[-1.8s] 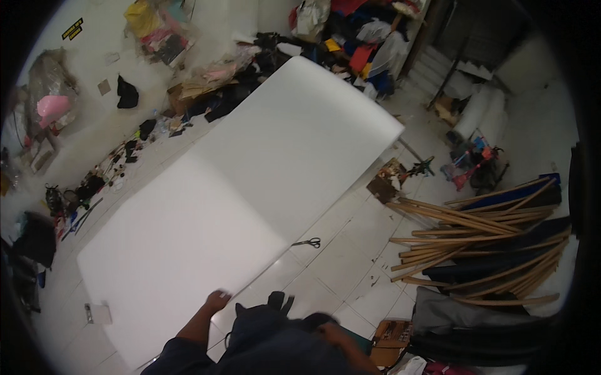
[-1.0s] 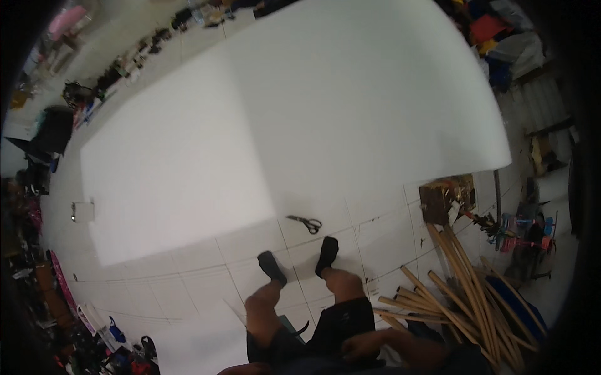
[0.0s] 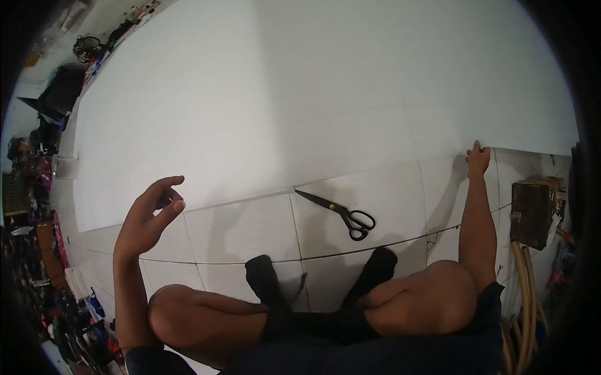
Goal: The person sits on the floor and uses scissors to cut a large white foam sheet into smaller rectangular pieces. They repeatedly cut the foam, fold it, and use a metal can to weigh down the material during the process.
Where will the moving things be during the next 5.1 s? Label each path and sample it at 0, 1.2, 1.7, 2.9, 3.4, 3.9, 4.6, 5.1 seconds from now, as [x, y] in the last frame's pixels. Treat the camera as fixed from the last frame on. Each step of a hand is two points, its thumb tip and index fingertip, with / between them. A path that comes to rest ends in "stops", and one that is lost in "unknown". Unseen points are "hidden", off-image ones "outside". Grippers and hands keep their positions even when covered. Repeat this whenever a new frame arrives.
long white foam sheet: [310, 89] [307, 91] [286, 96] [271, 108] [234, 107] [265, 107] [276, 97] [276, 97]
left hand: [181, 207]/[181, 183] [240, 204]/[228, 177] [239, 200]/[225, 176] [191, 194]/[204, 185] [195, 194]/[210, 189] [200, 192]/[210, 191] [257, 205]/[246, 171] [260, 201]/[254, 173]
right hand: [478, 140]/[479, 145] [321, 162]/[320, 172] [297, 186]/[301, 171] [295, 172]/[298, 162] [305, 178]/[306, 169] [293, 225]/[302, 214] [287, 198]/[280, 183] [299, 206]/[294, 190]

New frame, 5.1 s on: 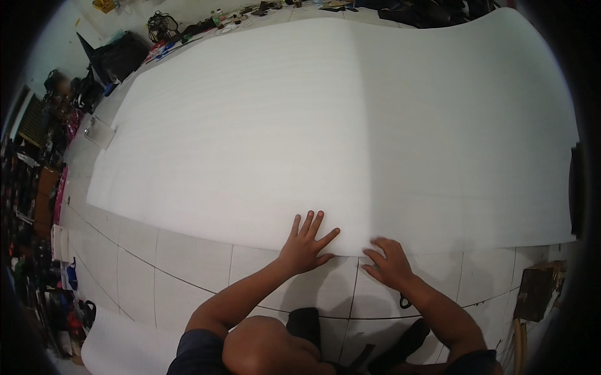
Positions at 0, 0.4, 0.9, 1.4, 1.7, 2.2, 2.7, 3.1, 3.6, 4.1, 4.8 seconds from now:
large black scissors: [404, 300] [400, 281] [395, 286] [377, 301] [374, 286] [368, 274] [374, 255] [377, 234] [381, 213] [380, 185] [379, 148]
left hand: [332, 257]/[336, 230] [347, 260]/[349, 227] [350, 257]/[349, 227] [354, 253]/[355, 238] [354, 256]/[355, 237] [350, 256]/[352, 238] [347, 257]/[351, 239] [348, 257]/[350, 240] [350, 258]/[352, 241] [350, 260]/[351, 241] [350, 265]/[349, 244]
right hand: [368, 270]/[370, 254] [403, 311]/[412, 299] [395, 314]/[402, 303] [368, 325]/[370, 330] [356, 308]/[358, 312] [351, 294]/[355, 304] [356, 273]/[360, 287] [359, 248]/[364, 266] [364, 224]/[367, 245] [365, 186]/[368, 211] [361, 149]/[368, 173]

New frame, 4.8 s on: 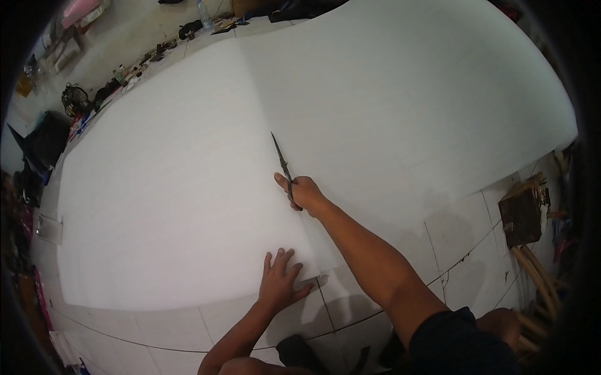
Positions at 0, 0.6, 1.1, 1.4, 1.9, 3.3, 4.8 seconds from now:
large black scissors: [285, 169] [281, 153] [281, 155] [284, 168] [267, 121] [245, 57] [432, 245]
left hand: [309, 286]/[299, 268] [258, 177]/[238, 166] [264, 178]/[241, 164] [265, 187]/[242, 171] [266, 199]/[242, 184] [244, 113]/[230, 104] [224, 117]/[214, 109]
right hand: [273, 173]/[291, 192] [271, 163]/[285, 180] [277, 174]/[290, 188] [280, 187]/[292, 201] [261, 135]/[275, 151] [241, 66]/[253, 76] [424, 266]/[435, 270]

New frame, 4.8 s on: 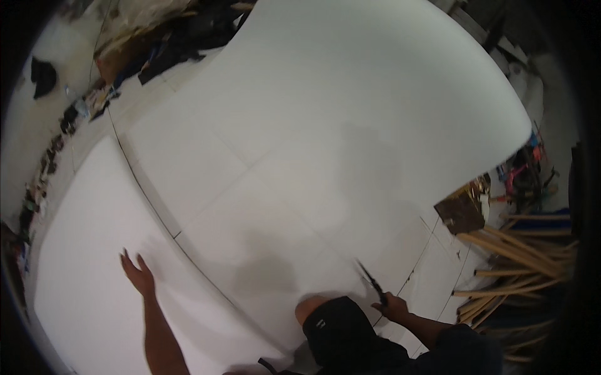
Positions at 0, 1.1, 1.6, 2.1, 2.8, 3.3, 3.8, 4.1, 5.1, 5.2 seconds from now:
large black scissors: [373, 284] [385, 284] [388, 291] stops
rectangular white foam piece: [117, 277] [117, 277] [176, 367] [183, 368] [184, 368] [177, 364] stops
left hand: [140, 258]/[126, 252] [255, 357]/[242, 348] [257, 348]/[245, 343] [255, 343]/[244, 346] [257, 345]/[248, 350] [250, 346]/[241, 349] [253, 347]/[243, 350] [254, 346]/[245, 350] [255, 345]/[240, 344] [255, 347]/[237, 343]
right hand: [371, 307]/[382, 301] [394, 298]/[398, 287] [270, 354]/[269, 340] [268, 367]/[266, 360] [267, 364]/[265, 355] [272, 356]/[271, 344] [274, 353]/[273, 341] [272, 358]/[268, 348] stops

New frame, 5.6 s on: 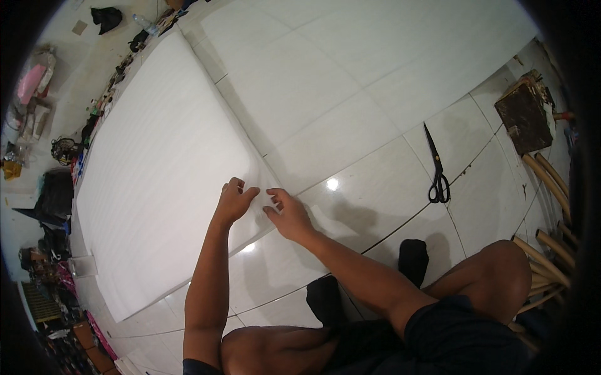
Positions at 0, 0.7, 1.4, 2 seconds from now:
left hand: [257, 190]/[242, 187] [258, 192]/[242, 187] [259, 194]/[241, 181] [258, 191]/[258, 194]
right hand: [267, 209]/[269, 192] [275, 213]/[277, 195] stops

